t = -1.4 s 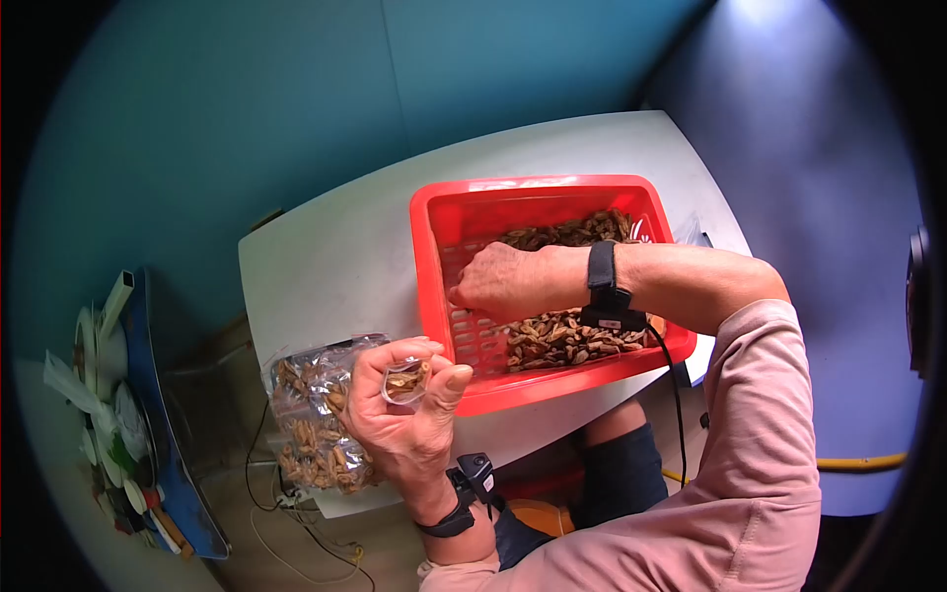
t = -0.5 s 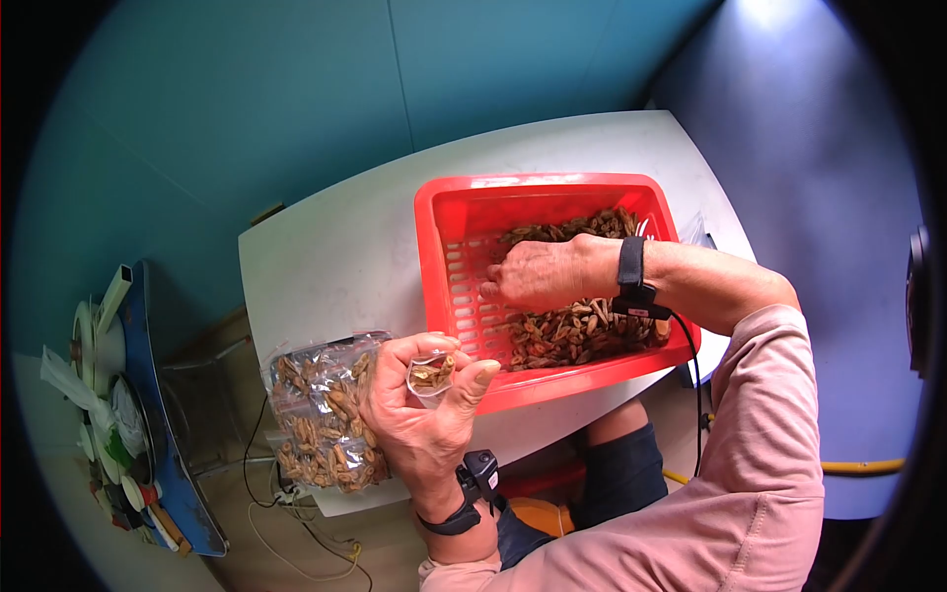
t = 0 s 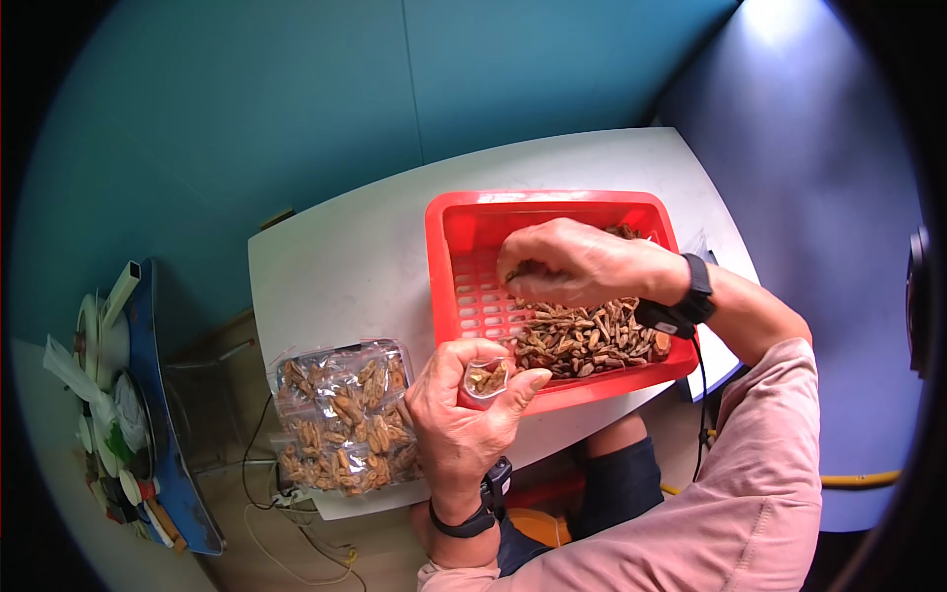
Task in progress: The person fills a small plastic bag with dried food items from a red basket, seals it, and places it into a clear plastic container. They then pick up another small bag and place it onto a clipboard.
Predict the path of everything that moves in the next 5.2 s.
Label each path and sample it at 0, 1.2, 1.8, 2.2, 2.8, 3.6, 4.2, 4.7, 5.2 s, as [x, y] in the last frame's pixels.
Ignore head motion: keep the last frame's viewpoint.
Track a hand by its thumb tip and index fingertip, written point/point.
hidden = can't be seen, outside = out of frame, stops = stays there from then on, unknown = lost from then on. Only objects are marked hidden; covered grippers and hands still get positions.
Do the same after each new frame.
small clear zip bag of dried food: [484, 379] [521, 370] [525, 368] [519, 371] [520, 373] [630, 451] [617, 555] [622, 549] [588, 549]
pinch of brown dried food pieces: [519, 271] [522, 355] [521, 367] hidden hidden hidden hidden hidden hidden
left hand: [541, 369]/[497, 355] [555, 363]/[521, 358] [573, 361]/[529, 349] [560, 360]/[527, 352] [551, 361]/[522, 347] [650, 496]/[646, 473] [642, 590]/[638, 575] [647, 561]/[643, 561] [610, 569]/[605, 567]
right hand: [525, 291]/[517, 279] [557, 372]/[550, 358] [547, 362]/[531, 341] [546, 388]/[532, 362] [553, 387]/[543, 367] [688, 499]/[676, 447] [645, 585]/[641, 577] [662, 558]/[652, 557] [632, 555]/[624, 552]

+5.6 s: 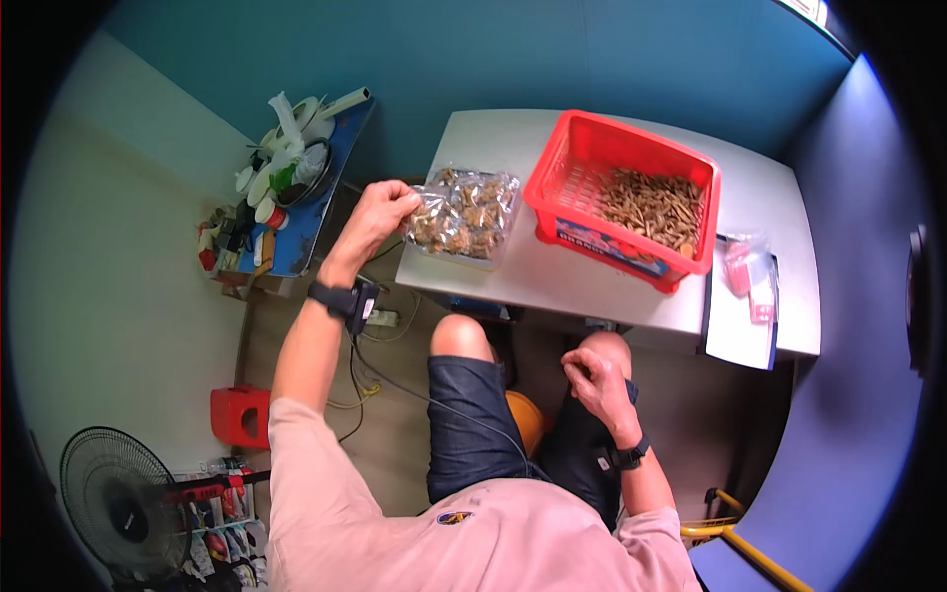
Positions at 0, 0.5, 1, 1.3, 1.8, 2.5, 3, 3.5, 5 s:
small clear zip bag of dried food: [425, 216] [448, 189] stops
left hand: [420, 197]/[419, 207] [440, 178]/[435, 184] [437, 182]/[433, 173] [421, 177]/[416, 163] [383, 362]/[373, 346] [301, 531]/[297, 528] [346, 496]/[344, 492] [466, 437]/[467, 411] [467, 361]/[464, 360]
right hand: [569, 368]/[566, 364] [549, 361]/[548, 354] [523, 360]/[522, 354] [500, 367]/[496, 362] [496, 391]/[484, 383] [524, 401]/[515, 400] [573, 418]/[567, 417] [600, 444]/[603, 435] [615, 384]/[612, 379]

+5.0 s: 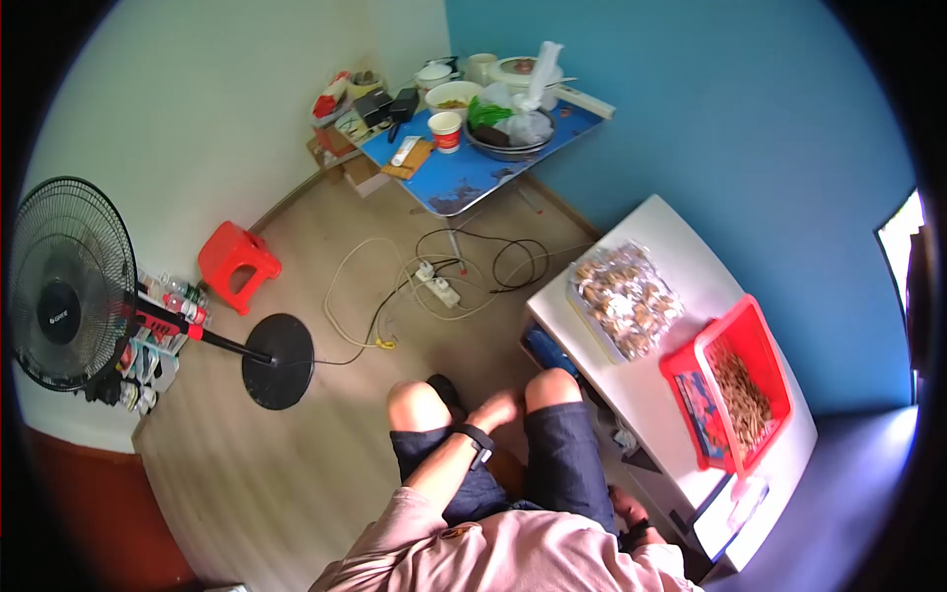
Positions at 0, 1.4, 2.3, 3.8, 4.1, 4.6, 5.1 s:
small clear zip bag of dried food: hidden [650, 355] [571, 352] [537, 459] [556, 452] [607, 449] [701, 419]
left hand: [525, 410]/[516, 403] [490, 422]/[492, 423] [561, 359]/[550, 347] [533, 463]/[533, 471] [541, 454]/[534, 455] [602, 449]/[596, 451] [697, 421]/[692, 419]
right hand: [599, 497]/[597, 490] [640, 358]/[660, 339] [641, 378]/[649, 369] [544, 444]/[539, 458] [564, 458]/[563, 460] [625, 431]/[611, 428] [714, 409]/[710, 406]

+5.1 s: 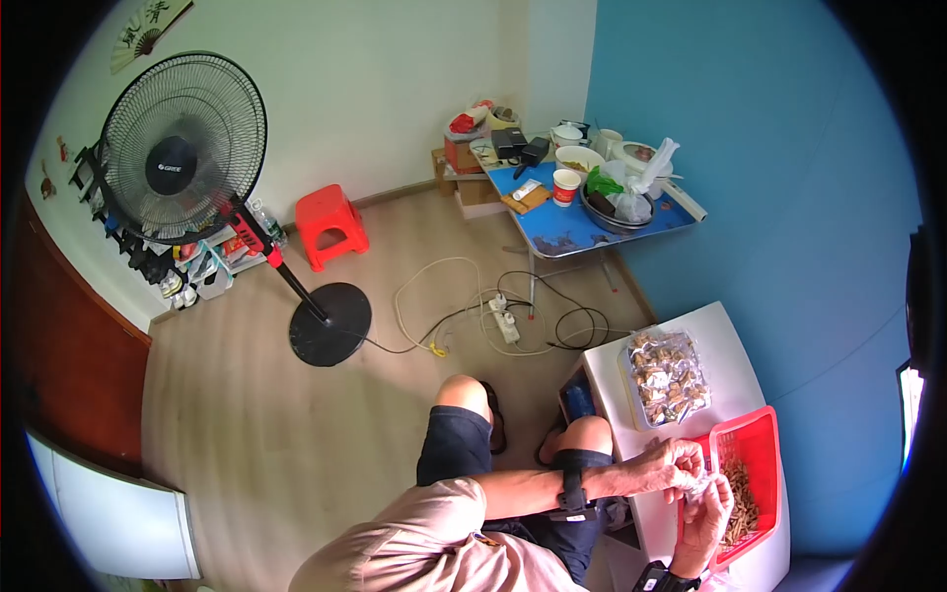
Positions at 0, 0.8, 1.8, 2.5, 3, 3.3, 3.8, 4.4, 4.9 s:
small clear zip bag of dried food: [700, 484] [745, 460] [743, 460] [689, 479] [606, 452] hidden hidden hidden hidden
small clear zip bag of dried food: [653, 445] [653, 445] [653, 445] [653, 445] [653, 445] [653, 445] [649, 449] [603, 453] [560, 431]
left hand: [698, 479]/[694, 477] [727, 461]/[739, 442] [668, 441]/[669, 424] [665, 489]/[678, 484] [596, 448]/[608, 444] [591, 451]/[596, 448] [587, 445]/[589, 449] [589, 444]/[588, 447] [550, 432]/[552, 433]
right hand: [712, 482]/[710, 480] [764, 456]/[762, 461] [757, 450]/[756, 454] [708, 473]/[704, 475] [649, 470]/[666, 454] [648, 465]/[662, 444] [638, 457]/[645, 441] [619, 446]/[610, 444] [570, 433]/[566, 429]

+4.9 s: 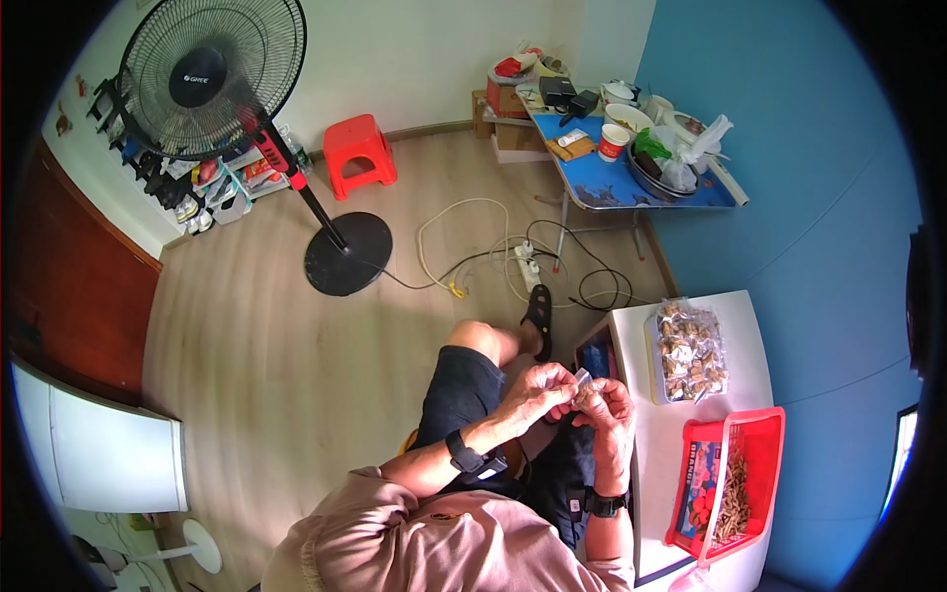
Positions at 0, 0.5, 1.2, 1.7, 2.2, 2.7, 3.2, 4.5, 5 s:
small clear zip bag of dried food: hidden hidden hidden hidden hidden hidden hidden [558, 392] [505, 405]
small clear zip bag of dried food: [582, 389] [591, 396] [582, 416] [574, 409] [623, 420] [713, 447] [765, 449] [583, 404] [520, 429]
left hand: [574, 387]/[575, 390] [577, 398]/[575, 405] [578, 423]/[570, 425] [566, 407]/[560, 404] [623, 419]/[622, 417] [713, 441]/[713, 434] [744, 441]/[746, 437] [549, 410]/[578, 375] [505, 363]/[541, 396]
right hand: [596, 392]/[591, 387] [594, 396]/[607, 387] [588, 411]/[580, 426] [578, 418]/[583, 421] [637, 419]/[622, 424] [732, 455]/[723, 464] [779, 456]/[772, 467] [613, 402]/[613, 400] [535, 412]/[534, 405]

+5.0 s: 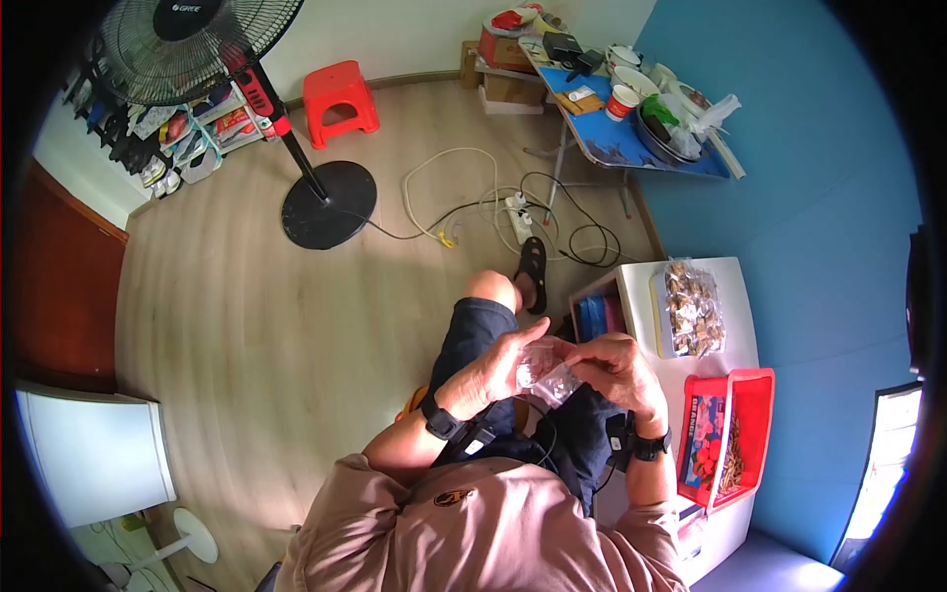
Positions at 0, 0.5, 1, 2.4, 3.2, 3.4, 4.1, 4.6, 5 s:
small clear zip bag of dried food: [539, 360] [579, 324] [574, 335] [578, 382] [617, 331] hidden hidden hidden hidden
small clear zip bag of dried food: [556, 383] [582, 333] [576, 340] [579, 386] [617, 335] hidden hidden hidden hidden
small clear zip bag of dried food: hidden hidden hidden [693, 320] [704, 348] [690, 360] [645, 374] [627, 392] [620, 383]
left hand: [538, 315]/[573, 349] [573, 333]/[582, 302] [570, 321]/[580, 293] [604, 373]/[615, 378] [634, 343]/[638, 339] [679, 343]/[677, 345] [638, 370]/[627, 374] [626, 397]/[610, 400] [617, 378]/[604, 378]
right hand: [576, 365]/[575, 358] [583, 339]/[583, 346] [565, 344]/[565, 341] [677, 330]/[693, 316] [707, 352]/[707, 346] [700, 373]/[698, 363] [657, 376]/[662, 372] [634, 387]/[626, 401] [624, 389]/[621, 397]

